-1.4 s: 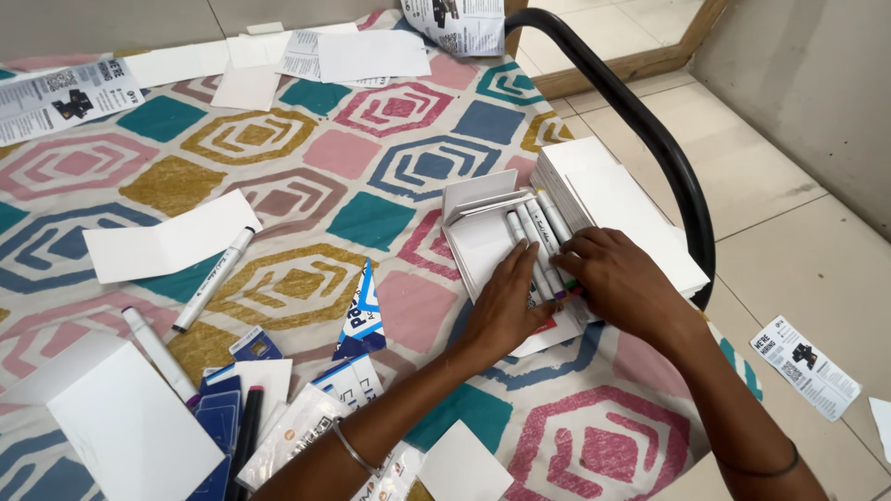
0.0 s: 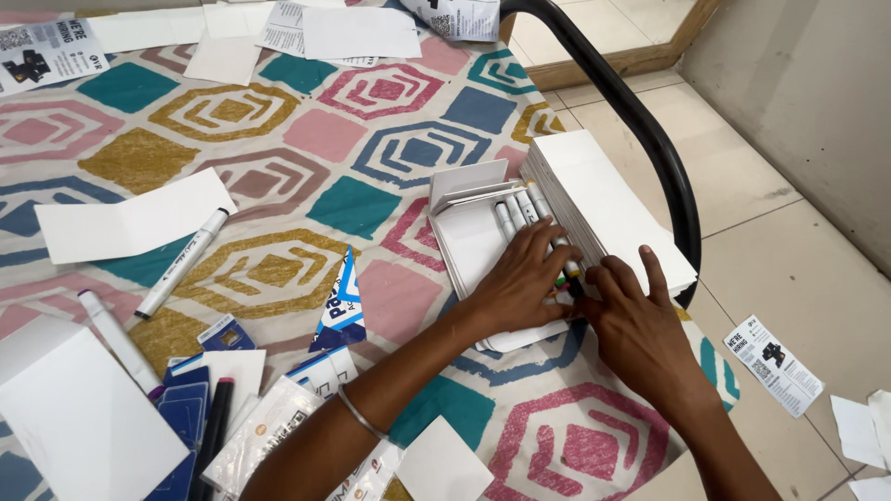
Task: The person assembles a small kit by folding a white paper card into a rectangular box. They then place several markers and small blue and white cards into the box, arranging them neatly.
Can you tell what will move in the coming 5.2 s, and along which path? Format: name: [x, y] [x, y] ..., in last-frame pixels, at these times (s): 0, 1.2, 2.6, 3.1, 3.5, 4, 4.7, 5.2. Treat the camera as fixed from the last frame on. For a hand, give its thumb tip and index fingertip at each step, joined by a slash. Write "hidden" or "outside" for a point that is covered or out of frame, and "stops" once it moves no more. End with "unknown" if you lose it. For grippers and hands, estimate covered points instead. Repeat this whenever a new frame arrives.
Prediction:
white marker with purple cap: [120, 344] [120, 344] [168, 360] [338, 368] [366, 365] [429, 345] [390, 393] [474, 212]
white marker with black cap: [181, 264] [181, 264] [294, 303] [365, 358] [366, 384] [397, 373] [360, 413] [471, 231]
black marker with pink cap: [213, 434] [213, 434] [317, 249] [399, 368] [386, 396] [418, 375] [384, 415] [489, 219]
bunch of grey-white markers: [532, 223] [501, 267] stops
left hand: [571, 313]/[575, 252] [384, 384]/[370, 330] [171, 372]/[151, 349] [352, 399]/[337, 340] [389, 414]/[361, 341] [424, 395]/[415, 365] [433, 388]/[387, 409] [413, 105]/[474, 122]
right hand: [606, 318]/[578, 304] [422, 371]/[373, 349] [310, 304]/[298, 290] [383, 404]/[381, 391] [402, 414]/[369, 377] [411, 416]/[404, 376] [389, 442]/[374, 400] [505, 294]/[534, 223]

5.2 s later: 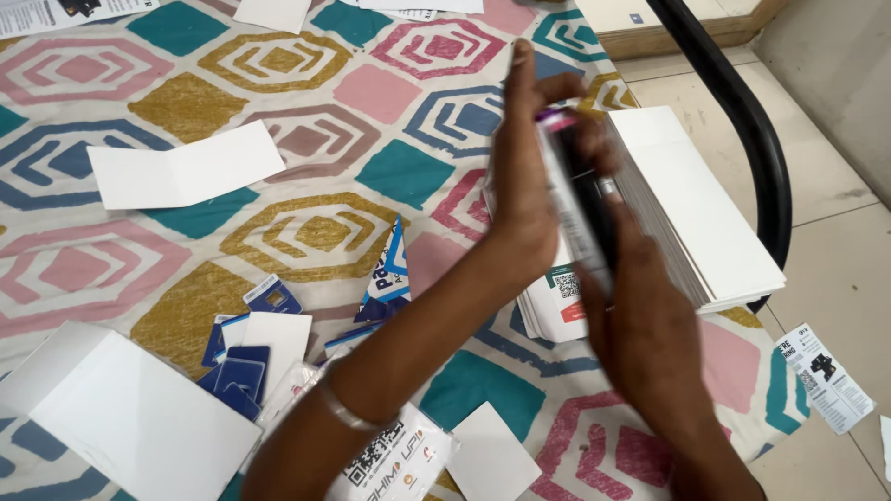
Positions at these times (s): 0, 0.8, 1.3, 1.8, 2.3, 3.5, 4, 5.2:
white marker with purple cap: [568, 188] [611, 191] [631, 193] hidden hidden [627, 237] stops
white marker with black cap: [568, 209] [612, 209] [607, 212] [603, 226] [599, 240] stops
black marker with pink cap: [588, 198] [630, 192] [622, 204] [613, 205] [614, 242] stops
white envelope with flap: [128, 415] [128, 415] [128, 415] [128, 415] [128, 415] [531, 317] [538, 270] [465, 250]
creased white paper strip: [184, 171] [184, 171] [184, 171] [184, 171] [184, 171] [184, 171] [184, 171] [404, 298]
left hand: [529, 60]/[588, 86] [606, 215]/[588, 197] [589, 210]/[584, 198] [596, 240]/[595, 205] [329, 374]/[336, 325] [451, 229]/[477, 185] [468, 212]/[480, 158] [387, 295]/[384, 255]
right hand: [583, 279]/[627, 206] [633, 239]/[660, 205] [602, 259]/[656, 208] [610, 267]/[614, 245] [394, 378]/[371, 323] [571, 411]/[550, 363] [570, 363]/[549, 304] [424, 340]/[417, 274]

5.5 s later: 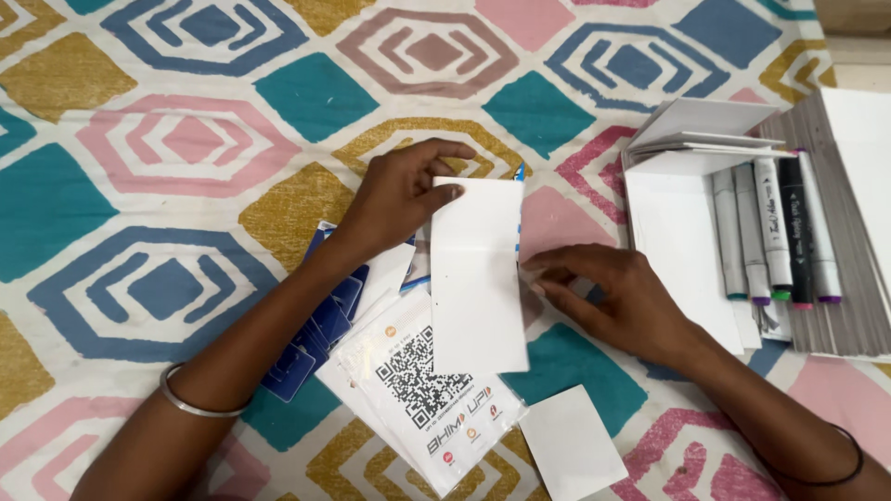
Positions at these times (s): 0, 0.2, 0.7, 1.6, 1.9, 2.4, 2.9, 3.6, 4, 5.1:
creased white paper strip: [477, 276] [514, 325] [495, 400] [702, 339] stops
stack of QR code packets: [425, 387] [425, 387] [425, 387] [442, 396] [451, 384] [515, 283] [534, 270] [655, 254] [661, 261] [683, 253]
square white card: [574, 443] [574, 443] [574, 443] [574, 443] [574, 443] [574, 443] [574, 443] [574, 443] [574, 443] [586, 484]
pile of small blue and white cards: [341, 306] [341, 306] [341, 306] [341, 306] [341, 306] [341, 306] [341, 306] [341, 306] [341, 306] [411, 319]
left hand: [463, 199]/[472, 160] [500, 218]/[515, 188] [566, 316]/[589, 283] [395, 433]/[488, 323] [375, 423]/[475, 302] [444, 292]/[437, 191] [465, 311]/[473, 253] [637, 272]/[644, 256] [634, 277]/[625, 221] [442, 461]/[466, 379]
right hand: [542, 294]/[531, 266] [589, 282]/[590, 235] [600, 376]/[592, 368] [626, 406]/[632, 333] [489, 379]/[513, 344] [549, 315]/[558, 289] [536, 303]/[539, 277] [778, 234]/[860, 124] [771, 240]/[841, 129] outside/[526, 443]

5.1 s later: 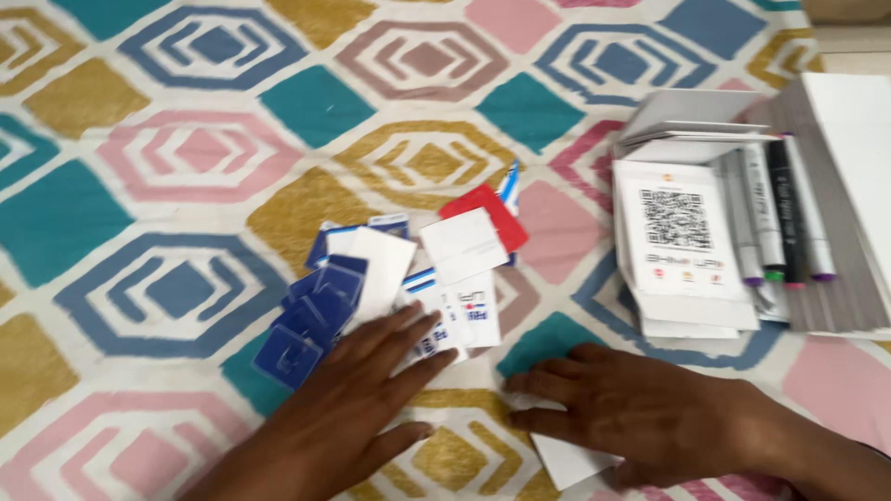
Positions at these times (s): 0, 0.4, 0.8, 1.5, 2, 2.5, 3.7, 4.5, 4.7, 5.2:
square white card: [571, 456] [519, 284] [512, 282] [511, 282] [517, 317] [527, 306] [515, 272] [671, 195] stops
pile of small blue and white cards: [390, 292] [427, 281] [478, 268] [468, 278] [463, 261] [451, 273] [451, 273] [451, 273] [451, 273] [454, 299]
left hand: [426, 433]/[450, 353] [383, 338]/[368, 255] [491, 300]/[474, 225] [464, 325]/[455, 279] [470, 341]/[467, 252] [488, 331]/[496, 288] [502, 288]/[500, 244] [585, 248]/[609, 195] [451, 292]/[452, 210] [442, 409]/[395, 300]
right hand: [616, 482]/[510, 416] [520, 325]/[501, 239] [506, 320]/[497, 245] [509, 299]/[517, 230] [511, 333]/[532, 279] [552, 296]/[541, 268] [519, 337]/[550, 229] [643, 265]/[645, 186] [539, 290]/[538, 211] [487, 264]/[510, 203]

